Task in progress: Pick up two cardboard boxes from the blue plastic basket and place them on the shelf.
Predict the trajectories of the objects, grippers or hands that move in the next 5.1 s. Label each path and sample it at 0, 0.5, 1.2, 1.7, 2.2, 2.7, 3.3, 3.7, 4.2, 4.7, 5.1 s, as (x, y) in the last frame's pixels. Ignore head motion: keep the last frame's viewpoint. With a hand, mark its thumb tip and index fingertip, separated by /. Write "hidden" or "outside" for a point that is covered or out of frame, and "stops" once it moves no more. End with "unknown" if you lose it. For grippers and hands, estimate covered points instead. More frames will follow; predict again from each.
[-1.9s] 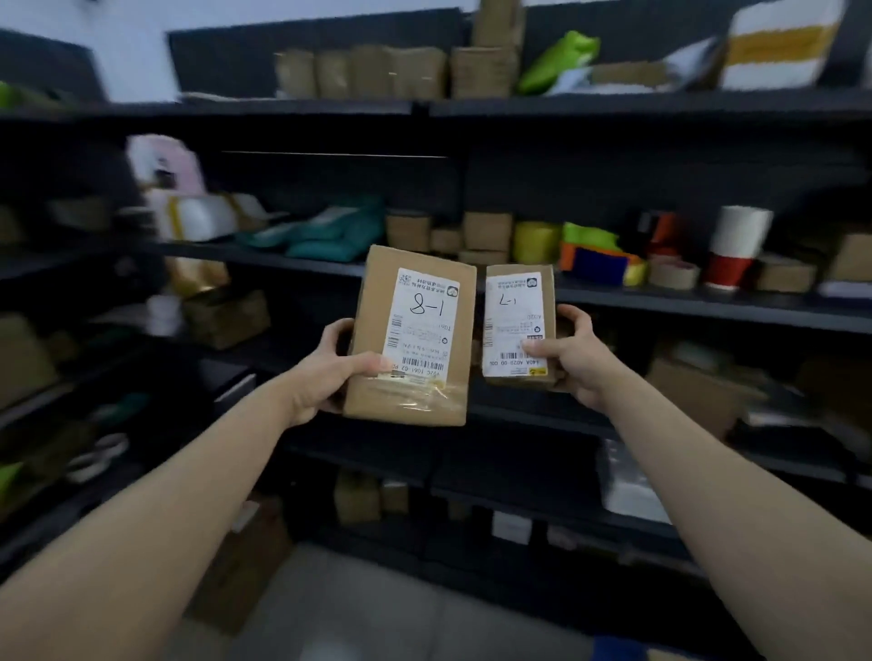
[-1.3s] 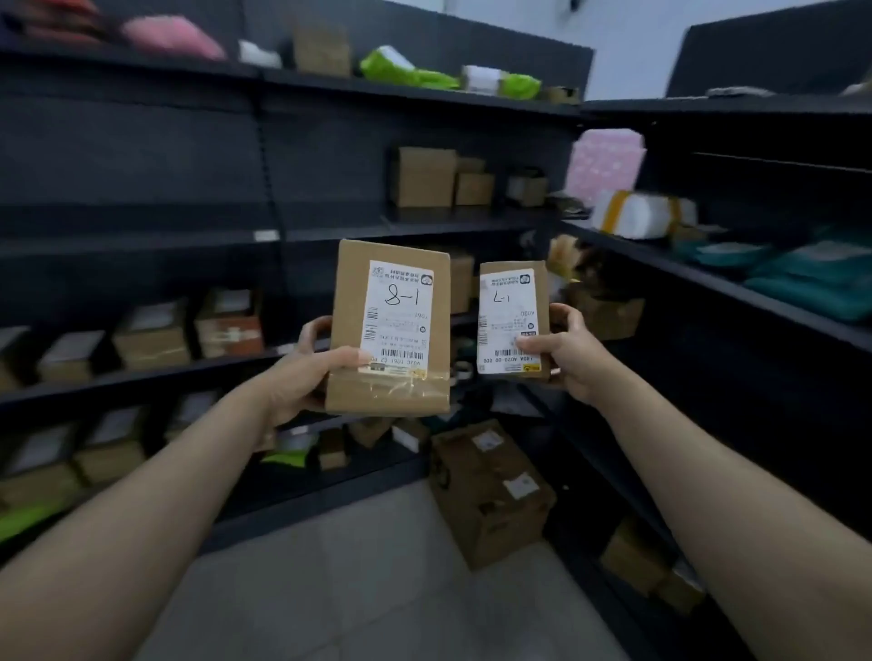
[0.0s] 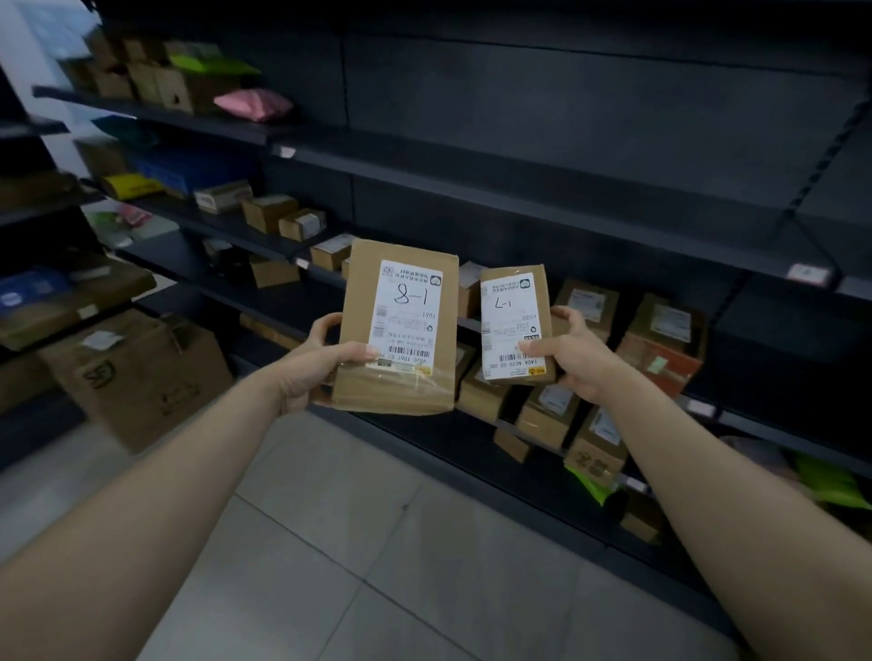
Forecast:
cardboard box marked 1-8: (398, 327) (303, 282) (252, 231) (278, 259) (300, 269) (304, 303) (356, 330) (370, 335) (352, 318) stops
small cardboard box marked 1-7: (516, 324) (399, 275) (332, 225) (339, 235) (362, 238) (358, 233) (357, 240) (354, 241) (325, 205) (286, 203) (286, 214)
left hand: (379, 354)/(353, 315) (286, 297)/(270, 281) (235, 238)/(231, 232) (260, 256)/(265, 257) (282, 266)/(287, 267) (292, 300)/(291, 303) (347, 325)/(347, 334) (361, 328)/(360, 336) (323, 289)/(321, 287) (282, 204)/(286, 221) (283, 220)/(287, 226)
right hand: (517, 353)/(547, 308) (405, 299)/(429, 268) (338, 245)/(367, 226) (346, 256)/(379, 242) (367, 256)/(400, 243) (363, 251)/(395, 237) (366, 253)/(383, 250) (364, 254)/(381, 250) (334, 217)/(353, 221) (292, 212)/(306, 219) (303, 220)/(323, 227)

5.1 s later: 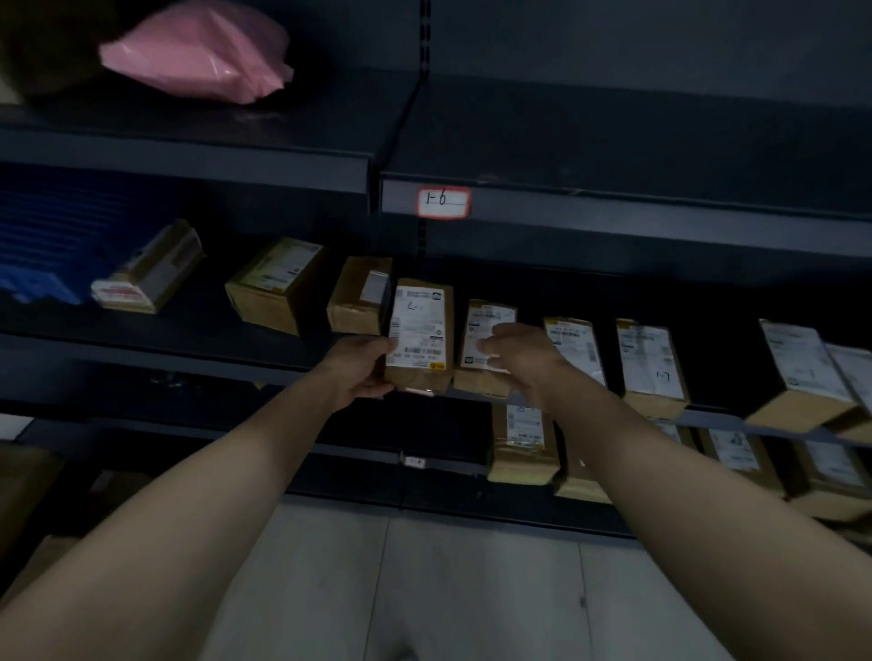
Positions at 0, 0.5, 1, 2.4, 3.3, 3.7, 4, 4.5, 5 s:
left hand: (398, 341)/(398, 344) (409, 341)/(406, 350) (516, 343)/(510, 334) unknown
right hand: (470, 341)/(488, 331) (594, 357)/(595, 327) (712, 370)/(703, 333) unknown

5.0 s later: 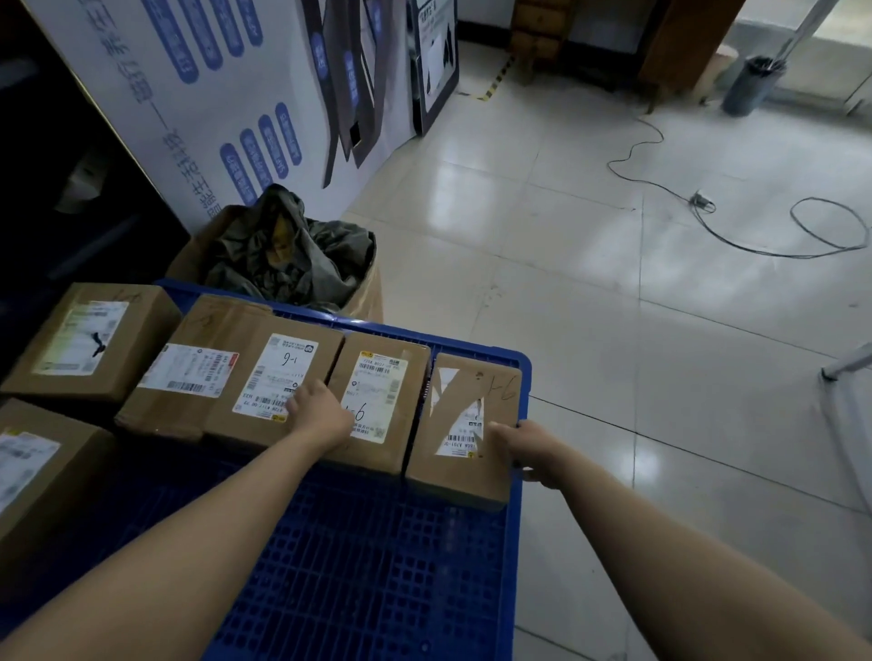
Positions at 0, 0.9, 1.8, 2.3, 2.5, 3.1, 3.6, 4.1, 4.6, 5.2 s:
left hand: (341, 418)/(314, 385) (344, 381)/(323, 384) unknown
right hand: (488, 428)/(489, 437) (479, 421)/(491, 403) unknown

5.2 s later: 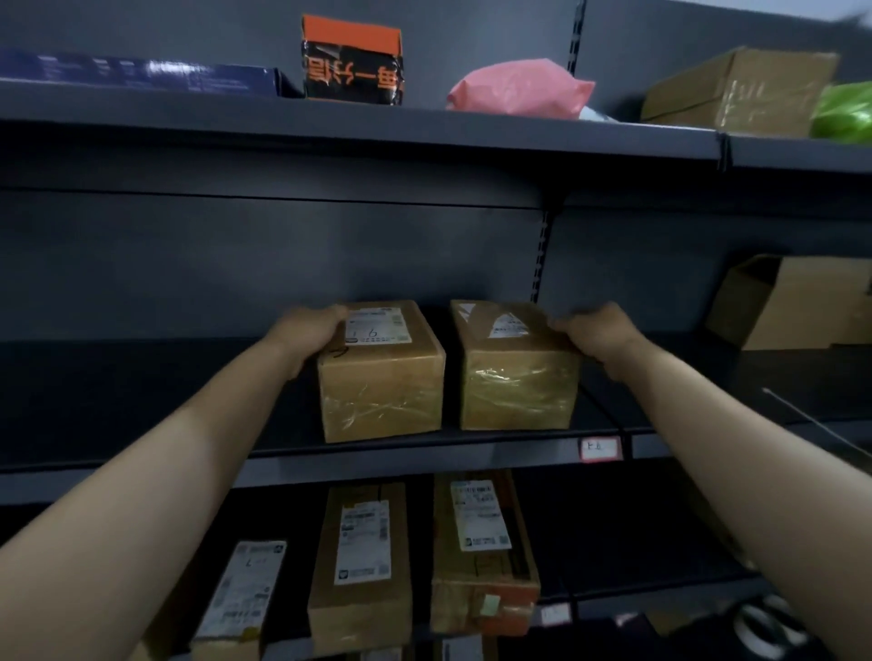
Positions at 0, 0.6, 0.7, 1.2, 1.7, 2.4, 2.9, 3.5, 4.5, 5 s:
left hand: (351, 306)/(344, 327) outside outside unknown
right hand: (545, 319)/(562, 318) outside unknown

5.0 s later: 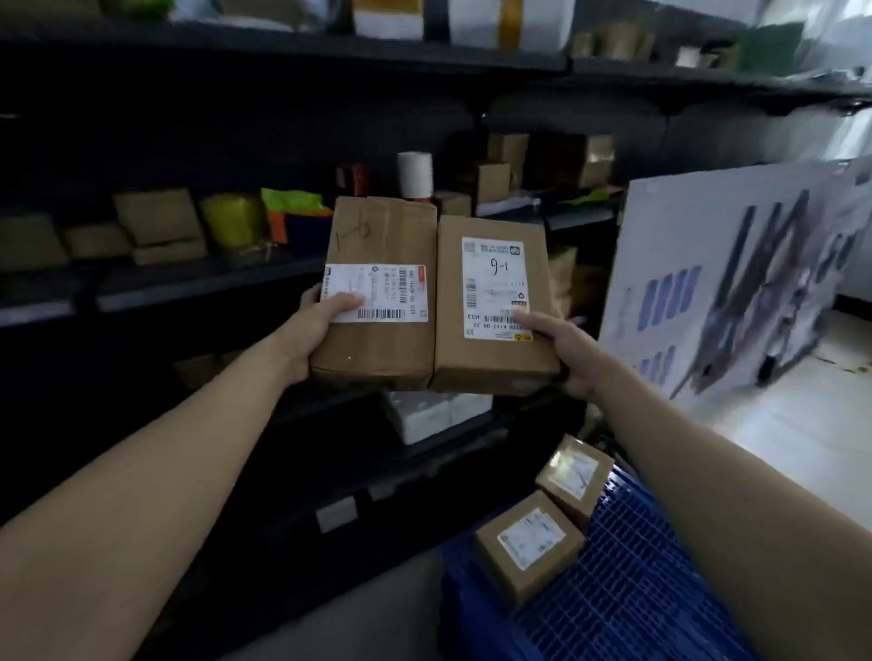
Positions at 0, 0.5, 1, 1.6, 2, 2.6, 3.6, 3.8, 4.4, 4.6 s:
taped cardboard box with red-cornered label: (377, 292) outside hidden hidden hidden hidden hidden hidden hidden hidden
cardboard box with upside-down 1-6 label: (495, 304) outside hidden hidden hidden hidden hidden hidden hidden hidden
left hand: (363, 293)/(336, 289) outside unknown
right hand: (508, 319)/(508, 305) (26, 408)/(22, 357) unknown

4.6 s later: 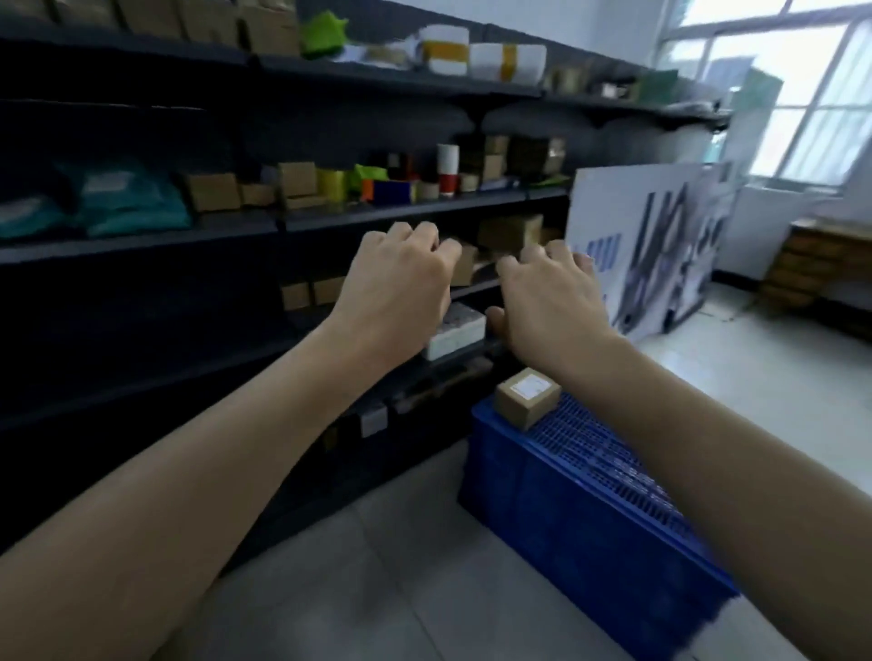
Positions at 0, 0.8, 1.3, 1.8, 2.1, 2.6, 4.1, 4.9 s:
cardboard box with white 1-6 label: (527, 397) (527, 397) (527, 397) (527, 397) (527, 396) (526, 386) (519, 303) (435, 227)
cardboard box with black mark on label: hidden (553, 361) (553, 361) (553, 361) (553, 361) (553, 361) (564, 302) (486, 211)
left hand: (443, 268)/(446, 243) (530, 264)/(531, 258) (546, 309)/(540, 307) (529, 366)/(517, 368) (528, 383)/(519, 390) (524, 368)/(515, 376) (513, 294)/(518, 301) (432, 217)/(436, 222)
right hand: (492, 305)/(510, 273) (555, 271)/(574, 265) (582, 292)/(592, 292) (561, 355)/(570, 357) (550, 384)/(560, 388) (546, 369)/(555, 370) (571, 302)/(576, 309) (499, 214)/(494, 207)

